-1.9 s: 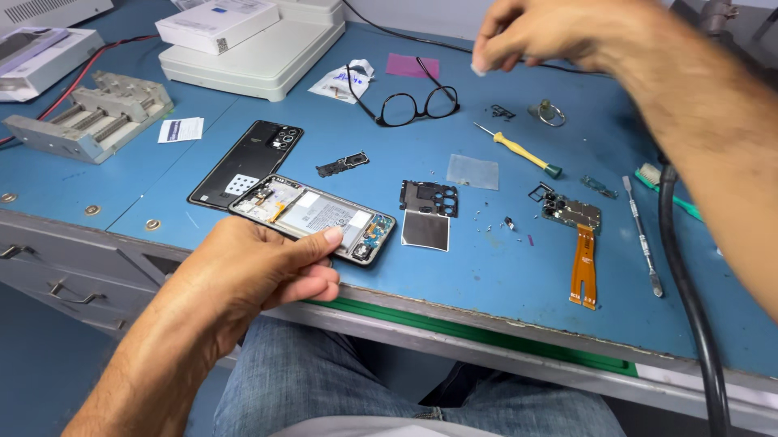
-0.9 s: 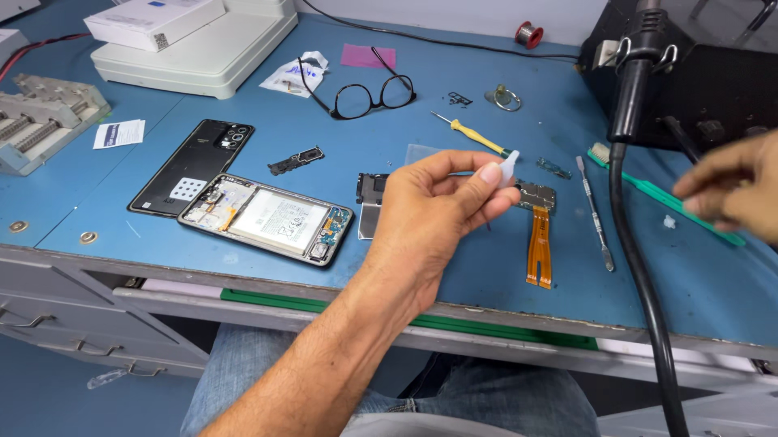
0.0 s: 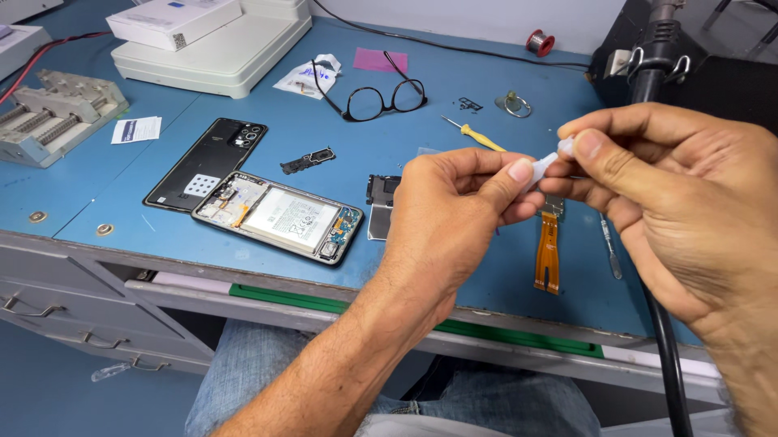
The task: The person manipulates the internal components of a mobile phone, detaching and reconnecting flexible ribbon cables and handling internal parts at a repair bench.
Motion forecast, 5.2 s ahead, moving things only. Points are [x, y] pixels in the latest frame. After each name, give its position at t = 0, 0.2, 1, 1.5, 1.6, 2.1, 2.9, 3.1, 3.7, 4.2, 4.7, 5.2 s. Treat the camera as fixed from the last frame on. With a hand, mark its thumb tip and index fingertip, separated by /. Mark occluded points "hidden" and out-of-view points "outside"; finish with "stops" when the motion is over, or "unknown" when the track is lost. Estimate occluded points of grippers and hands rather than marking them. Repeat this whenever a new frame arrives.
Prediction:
opened phone body with exposed battery: [277, 218] [277, 218] [277, 218] [277, 218] [277, 218] [277, 218] [399, 205] [414, 205] stops
small white glue tube: [535, 172] [534, 173] outside hidden hidden hidden hidden hidden hidden hidden hidden hidden
left hand: [526, 163]/[535, 168] [526, 164]/[534, 169] [516, 141]/[513, 173] [372, 390]/[334, 366] [373, 393]/[328, 366] [317, 419]/[313, 411] [386, 192]/[397, 180] [406, 195]/[406, 179] [415, 194]/[413, 179] [406, 194]/[405, 175] [410, 193]/[404, 176] [404, 193]/[402, 177]
right hand: [585, 134]/[569, 135] [574, 145]/[565, 137] [636, 126]/[637, 118] [604, 147]/[618, 132] [611, 136]/[626, 118] [277, 263]/[307, 191] [491, 229]/[469, 220] [505, 242]/[479, 235] [479, 207]/[480, 251] [496, 223]/[468, 226] [476, 206]/[475, 247] [479, 214]/[455, 228]

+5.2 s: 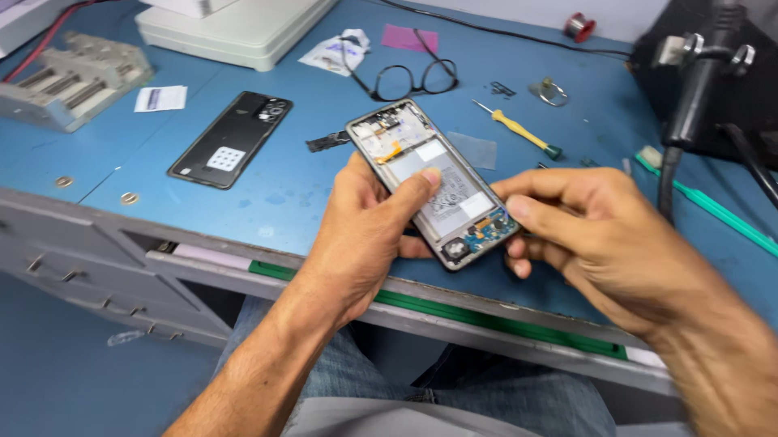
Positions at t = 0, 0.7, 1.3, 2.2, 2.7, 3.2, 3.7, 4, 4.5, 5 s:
opened phone body with exposed battery: [433, 183] [428, 169] [441, 181] [465, 193] [471, 199] [467, 196] [476, 205] [471, 206] [488, 213] [487, 219]
left hand: [433, 170]/[431, 154] [446, 157]/[433, 131] [460, 165]/[441, 144] [487, 178]/[460, 150] [497, 191]/[471, 153] [492, 188]/[472, 150] [499, 198]/[479, 157] [489, 194]/[476, 150] [506, 206]/[483, 155] [507, 205]/[484, 156]
right hand: [510, 196]/[483, 209] [513, 183]/[484, 200] [524, 184]/[491, 192] [503, 125]/[465, 166] [513, 125]/[472, 156] [506, 136]/[475, 170] [507, 129]/[471, 152] [528, 157]/[493, 152] [537, 132]/[494, 126] [508, 86]/[465, 95]

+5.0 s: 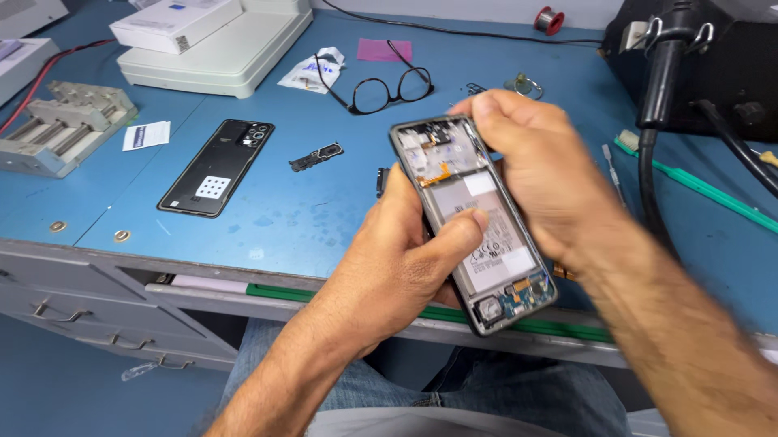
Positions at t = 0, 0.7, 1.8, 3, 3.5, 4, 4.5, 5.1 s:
opened phone body with exposed battery: [473, 222] [482, 226] [492, 245] [459, 238] [482, 243] [492, 247] [484, 258] [469, 263]
left hand: [480, 210]/[457, 163] [491, 219]/[469, 172] [503, 241]/[479, 178] [462, 224]/[475, 184] [485, 238]/[492, 192] [489, 242]/[495, 197] [483, 248]/[499, 204] [477, 248]/[498, 224]
right hand: [473, 95]/[433, 106] [509, 115]/[466, 120] [491, 99]/[467, 131] [537, 150]/[506, 136] [522, 122]/[505, 159] [532, 137]/[505, 155] [546, 151]/[518, 168] [535, 170]/[511, 175]

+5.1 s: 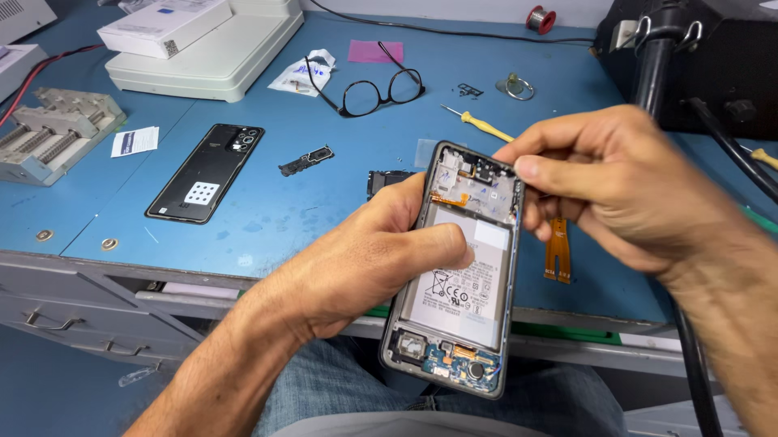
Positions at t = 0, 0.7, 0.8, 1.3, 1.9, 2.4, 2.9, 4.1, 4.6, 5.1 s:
opened phone body with exposed battery: [459, 265] [443, 268] [442, 269] [445, 276] [448, 289] [447, 291] [445, 302] [458, 317] [450, 319] [437, 320]
left hand: [466, 251]/[487, 225] [453, 249]/[468, 229] [451, 249]/[470, 227] [460, 250]/[469, 244] [460, 262]/[466, 259] [462, 258]/[468, 261] [460, 275]/[480, 270] [474, 290]/[494, 292] [467, 295]/[476, 299] [451, 290]/[473, 298]
right hand: [523, 169]/[500, 174] [504, 172]/[490, 207] [510, 151]/[485, 193] [503, 165]/[492, 213] [502, 175]/[503, 223] [514, 185]/[496, 216] [531, 202]/[495, 206] [561, 194]/[529, 184] [563, 254]/[514, 199] [501, 171]/[484, 209]

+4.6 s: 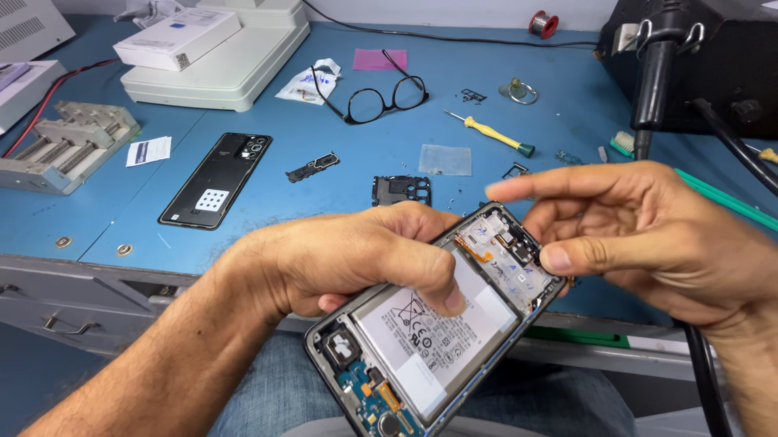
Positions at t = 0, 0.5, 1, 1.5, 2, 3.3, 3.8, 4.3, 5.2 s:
opened phone body with exposed battery: [440, 320] [429, 322] [424, 326] [426, 320] [431, 322] [436, 317] [436, 313] [449, 316] [447, 316]
left hand: [452, 297]/[465, 301] [439, 292]/[463, 300] [440, 298]/[469, 304] [434, 290]/[485, 284] [435, 292]/[478, 293] [450, 280]/[477, 289] [453, 279]/[463, 294] [466, 284]/[471, 300] [461, 270]/[464, 297]
right hand: [550, 255]/[503, 202] [490, 175]/[476, 212] [492, 215]/[471, 228] [524, 218]/[485, 219] [518, 170]/[482, 203] [520, 205]/[483, 210] [505, 181]/[475, 200] [505, 173]/[483, 204] [517, 205]/[506, 207]

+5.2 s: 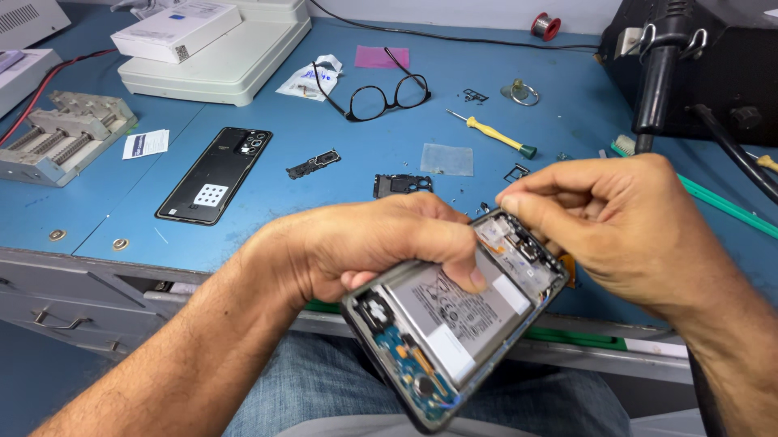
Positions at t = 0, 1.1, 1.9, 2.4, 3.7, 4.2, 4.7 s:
opened phone body with exposed battery: [455, 313] [444, 303] [437, 175] [425, 202] [425, 215] stops
left hand: [472, 267]/[473, 295] [444, 272]/[463, 284] [442, 158]/[446, 157] [419, 186]/[428, 179] [422, 199]/[426, 188] [414, 196]/[419, 188] [413, 199]/[418, 190]
right hand: [525, 203]/[514, 205] [501, 172]/[493, 217] [540, 183]/[517, 200] [500, 177]/[500, 230] [501, 205]/[490, 229] [490, 203]/[493, 229] [493, 207]/[492, 236]

